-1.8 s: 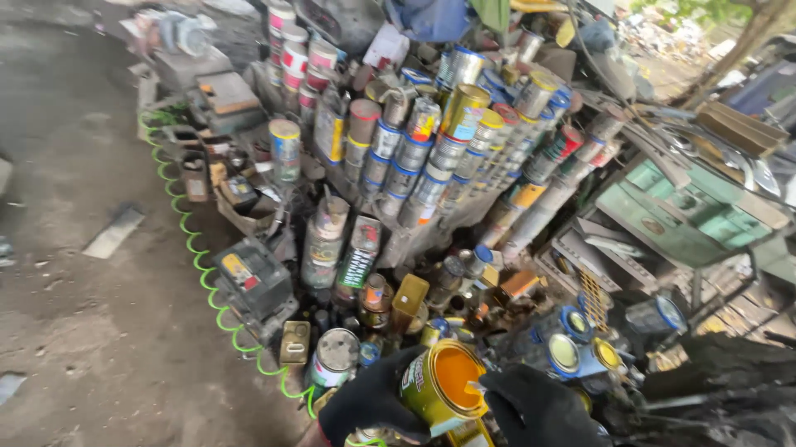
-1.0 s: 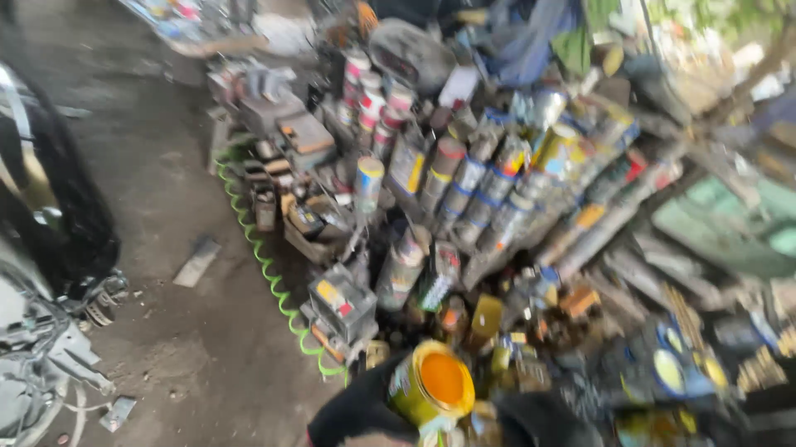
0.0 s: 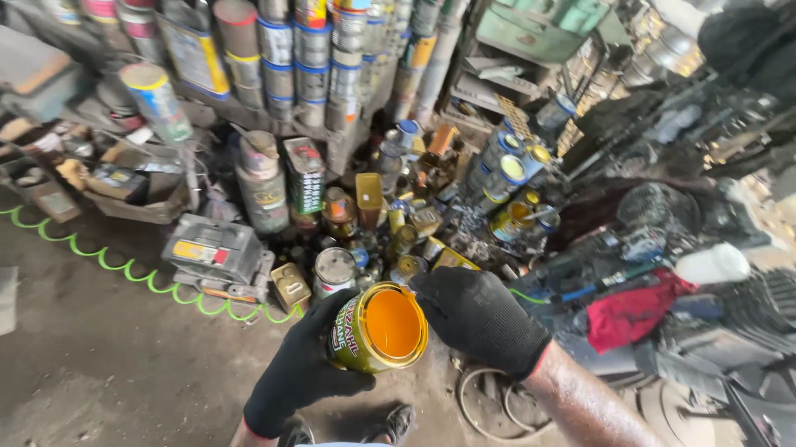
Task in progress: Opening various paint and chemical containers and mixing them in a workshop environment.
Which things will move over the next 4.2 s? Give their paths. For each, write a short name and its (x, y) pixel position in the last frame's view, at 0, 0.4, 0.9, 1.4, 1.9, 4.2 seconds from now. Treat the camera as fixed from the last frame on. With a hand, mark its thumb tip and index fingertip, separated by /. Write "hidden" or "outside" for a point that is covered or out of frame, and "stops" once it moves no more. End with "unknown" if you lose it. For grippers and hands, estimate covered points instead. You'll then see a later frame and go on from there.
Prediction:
large yellow paint can: (378, 329) (436, 319) (494, 301) (497, 271) (513, 221) (451, 197)
small paint-stained metal scraper: (412, 293) (487, 321) (549, 298) (572, 240) (565, 203) hidden
left hand: (368, 385)/(355, 294) (424, 361)/(414, 291) (491, 336)/(478, 278) (488, 294)/(484, 259) (504, 245)/(505, 208) (466, 248)/(449, 223)
right hand: (423, 307)/(417, 287) (493, 322)/(486, 312) (554, 315)/(552, 302) (580, 247)/(577, 242) (572, 209)/(567, 209) (554, 228)/(555, 224)

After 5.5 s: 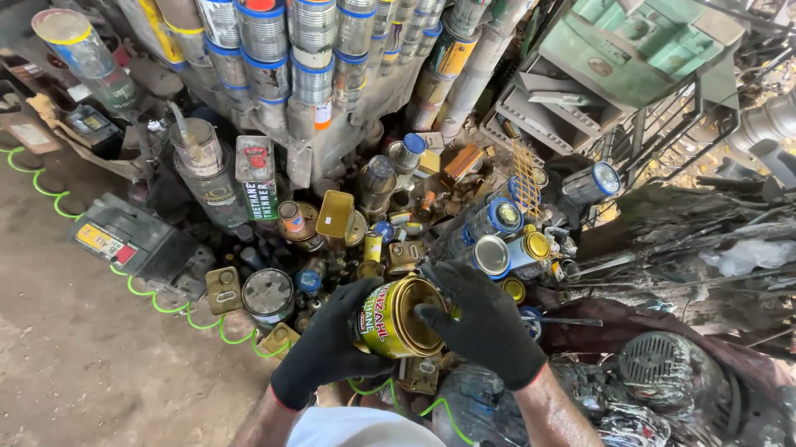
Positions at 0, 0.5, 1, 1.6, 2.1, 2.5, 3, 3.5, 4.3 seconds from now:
large yellow paint can: (398, 319) (392, 308) (375, 333) (472, 379) (565, 336) (552, 320) stops
large gold lid: (422, 315) (409, 306) (377, 353) (481, 376) (577, 334) (563, 318) stops
small gold can with pale blue label: (529, 250) (529, 250) (529, 250) (529, 250) (529, 250) (529, 250) (535, 249) (570, 249) (442, 302)
small gold lid: (537, 246) (537, 246) (537, 246) (537, 246) (537, 246) (537, 246) (543, 250) (582, 249) (448, 300)
left hand: (387, 365)/(380, 282) (392, 355)/(365, 269) (358, 344)/(354, 279) (445, 349)/(446, 340) (456, 322)/(464, 317) (493, 314)/(488, 306) (538, 262)/(556, 228) (578, 263)/(600, 221) (454, 316)/(453, 277)
right hand: (422, 313)/(427, 265) (437, 315)/(398, 306) (382, 362)/(388, 290) (484, 389)/(477, 364) (561, 352)/(547, 346) (551, 337)/(543, 334) (553, 357)/(540, 348) (621, 293)/(614, 283) (542, 270)/(542, 270)

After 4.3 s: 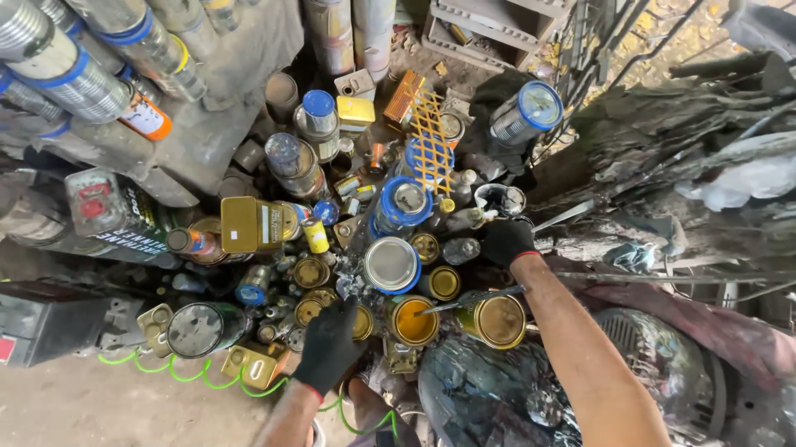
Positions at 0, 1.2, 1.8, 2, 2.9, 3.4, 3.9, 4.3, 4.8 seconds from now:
small gold can with pale blue label: (356, 323) (363, 320) (365, 320) (367, 318) (367, 320) (366, 319) (364, 319) (367, 316) (371, 384)
small gold lid: (358, 323) (364, 321) (365, 321) (368, 318) (368, 321) (368, 320) (365, 320) (368, 316) (372, 386)
left hand: (366, 342)/(355, 296) (360, 336)/(360, 296) (374, 341)/(359, 294) (368, 336)/(360, 292) (357, 328)/(364, 297) (361, 335)/(370, 296) (353, 334)/(366, 295) (357, 335)/(372, 294) (379, 428)/(377, 365)
right hand: (482, 240)/(485, 239) (411, 373)/(416, 362) (403, 388)/(407, 374) (395, 386)/(396, 360) (378, 366)/(381, 348) (379, 363)/(379, 343) (375, 361)/(372, 343) (377, 345)/(381, 332) (352, 419)/(400, 370)

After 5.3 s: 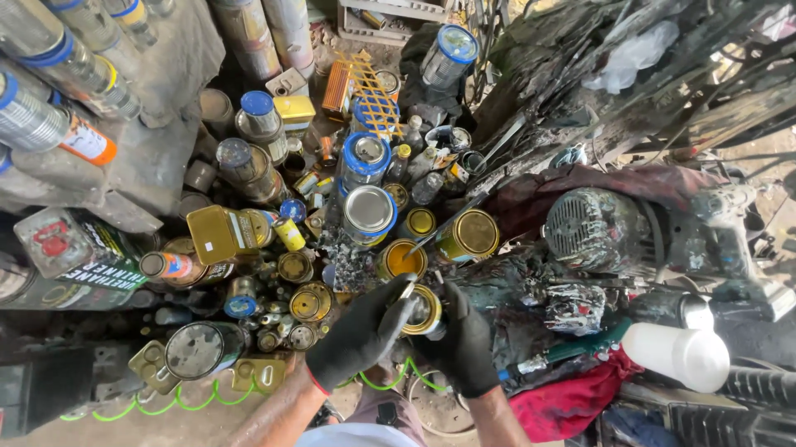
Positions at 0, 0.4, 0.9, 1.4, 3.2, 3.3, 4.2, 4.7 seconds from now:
small gold can with pale blue label: (422, 313) (432, 293) (429, 272) (428, 264) (426, 247) (407, 277) (331, 363) (331, 343)
small gold lid: (417, 308) (372, 287) (281, 344) (252, 379) (224, 381) (235, 370) (321, 357) (330, 342)
left hand: (405, 305)/(408, 278) (364, 279)/(383, 275) (266, 329)/(298, 324) (246, 376)/(255, 359) (248, 383)/(241, 357) (259, 376)/(248, 344) (312, 353)/(314, 310) (323, 347)/(308, 296)
right hand: (408, 335)/(442, 282) (433, 314)/(455, 265) (436, 296)/(447, 251) (433, 283)/(445, 247) (412, 255)/(414, 227) (404, 304)/(411, 256) (318, 395)/(343, 328) (351, 343)/(346, 307)

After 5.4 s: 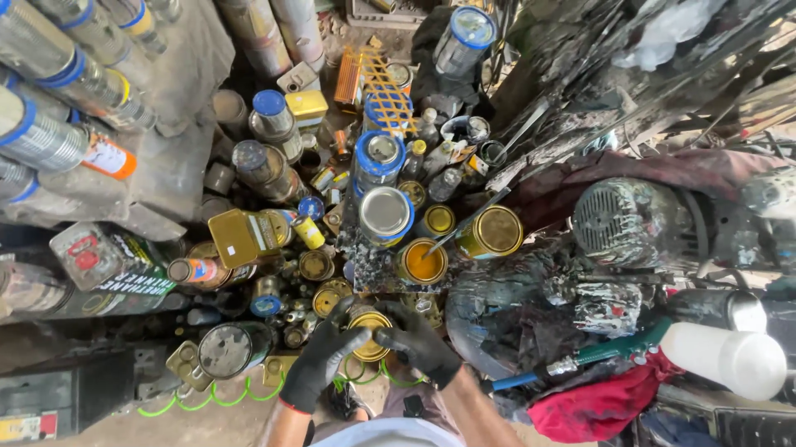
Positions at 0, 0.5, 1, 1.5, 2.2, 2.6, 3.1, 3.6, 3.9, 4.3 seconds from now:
small gold can with pale blue label: (369, 337) (447, 164) (417, 171) (422, 176) stops
small gold lid: (369, 335) (461, 164) (420, 169) (427, 168) stops
left hand: (363, 333)/(352, 300) (429, 182)/(419, 166) (339, 251)/(338, 235) (376, 243)/(351, 213) (402, 240)/(380, 181) (398, 233)/(374, 179) (403, 227)/(376, 181) (404, 223)/(382, 179) (410, 230)/(385, 180) (366, 272)/(338, 235)
right hand: (376, 333)/(374, 304) (438, 194)/(457, 132) (410, 191)/(418, 146) (488, 141)/(489, 137) (475, 191)/(482, 186) (474, 184)/(472, 182) (468, 179)/(470, 178) (485, 161)/(481, 152) (499, 180)/(497, 165) (484, 196)/(488, 177)

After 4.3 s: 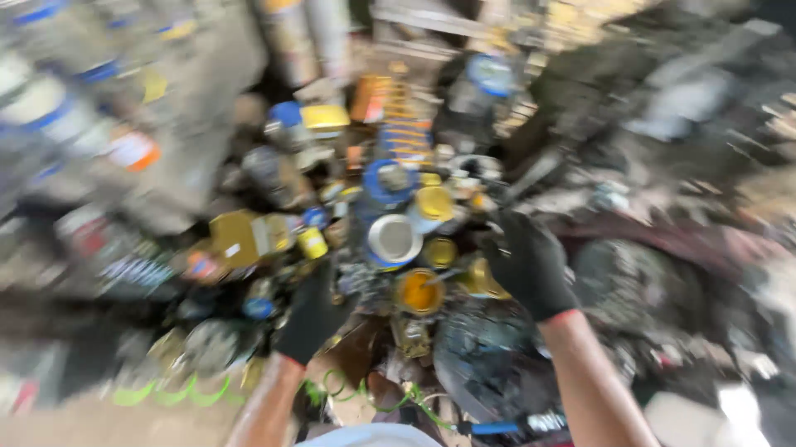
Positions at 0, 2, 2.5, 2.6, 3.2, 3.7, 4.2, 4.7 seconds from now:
long metal stirring stick: (453, 263) (453, 263) (453, 263) (453, 263) (453, 263) (453, 263) (450, 257) (435, 293)
rectangular urethane thinner can: (109, 248) (88, 286) (63, 428) (160, 432) (352, 359) (353, 328) (364, 314) (372, 310)
small red cap: hidden (100, 271) (124, 387) (230, 397) (408, 311) (497, 268) stops
right hand: (482, 239)/(488, 220) (76, 303)/(118, 263) outside/(125, 374) outside/(234, 367) (428, 359)/(419, 337) (490, 269)/(497, 254) (494, 236)/(498, 230) (450, 302)/(448, 293)

